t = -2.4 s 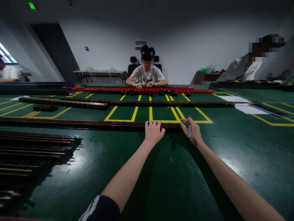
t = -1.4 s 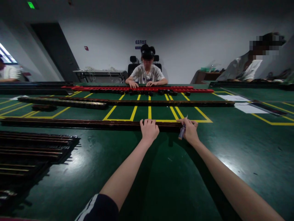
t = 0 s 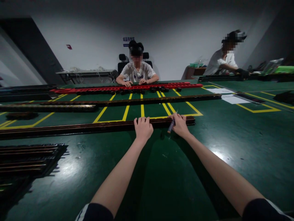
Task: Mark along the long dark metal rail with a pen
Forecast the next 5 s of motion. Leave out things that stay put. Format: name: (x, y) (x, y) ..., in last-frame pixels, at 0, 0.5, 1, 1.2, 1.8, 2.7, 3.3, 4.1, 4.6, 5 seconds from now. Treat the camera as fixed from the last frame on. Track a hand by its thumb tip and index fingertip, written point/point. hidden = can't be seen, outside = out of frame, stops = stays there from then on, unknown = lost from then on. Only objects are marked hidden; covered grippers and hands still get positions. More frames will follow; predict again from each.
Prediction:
long dark metal rail: (97, 128) (99, 127) (103, 127) (104, 127) (110, 127) (117, 126) (126, 126) (133, 125) (140, 124) (140, 125)

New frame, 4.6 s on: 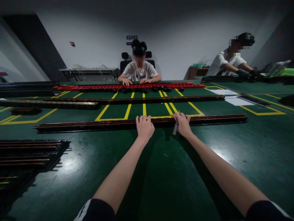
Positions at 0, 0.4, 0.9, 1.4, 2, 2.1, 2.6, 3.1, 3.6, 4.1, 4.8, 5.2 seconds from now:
grey marking pen: (176, 126) (175, 127) (176, 126) (174, 127) (174, 127) (174, 127) (175, 126) (173, 126) (177, 124) (177, 120) (178, 114) (178, 111)
long dark metal rail: (142, 123) (142, 124) (151, 123) (151, 123) (157, 122) (157, 122) (164, 121) (165, 121) (173, 119) (180, 116) (181, 108) (177, 106)
left hand: (151, 121)/(151, 117) (150, 121)/(151, 117) (150, 121)/(151, 117) (150, 121)/(151, 117) (150, 121)/(150, 117) (150, 121)/(150, 117) (150, 121)/(151, 117) (150, 121)/(150, 117) (152, 121)/(146, 116) (141, 119)/(136, 114) (145, 112)/(140, 107) (145, 110)/(142, 106)
right hand: (177, 124)/(173, 121) (173, 123)/(171, 120) (176, 124)/(172, 120) (174, 123)/(171, 120) (174, 123)/(172, 120) (173, 122)/(172, 120) (178, 124)/(174, 120) (173, 122)/(172, 120) (178, 120)/(177, 118) (180, 118)/(178, 115) (181, 111)/(179, 109) (181, 108)/(180, 106)

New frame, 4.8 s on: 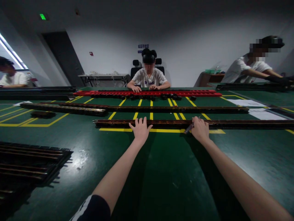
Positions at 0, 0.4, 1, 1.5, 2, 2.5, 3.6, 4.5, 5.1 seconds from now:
grey marking pen: (189, 128) (190, 124) (188, 119) (188, 117) (186, 116) (185, 118) (153, 161) (153, 159) (160, 155)
long dark metal rail: (195, 125) (189, 120) (181, 114) (179, 113) (181, 112) (182, 112) (185, 118) stops
long dark metal rail: (36, 149) (36, 149) (36, 149) (36, 149) (36, 149) (36, 149) outside outside (33, 159)
left hand: (152, 124)/(147, 117) (151, 121)/(149, 116) (149, 118)/(149, 111) (147, 116)/(148, 110) (146, 116)/(147, 110) (146, 116)/(147, 110) (72, 149)/(68, 148) (119, 145)/(116, 141) (123, 142)/(124, 143)
right hand: (194, 125)/(191, 122) (194, 121)/(192, 119) (191, 116)/(190, 115) (187, 114)/(189, 113) (186, 113)/(188, 112) (186, 114)/(187, 113) (151, 153)/(147, 150) (152, 153)/(148, 152) (153, 144)/(156, 148)

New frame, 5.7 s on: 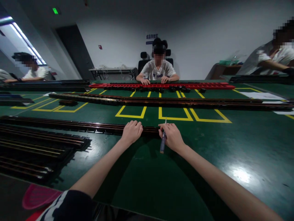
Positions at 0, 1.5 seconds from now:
grey marking pen: (164, 140) (197, 131)
long dark metal rail: (83, 126) (127, 124)
left hand: (141, 125)/(140, 128) (163, 120)/(160, 125)
right hand: (160, 130)/(158, 131) (200, 125)/(198, 126)

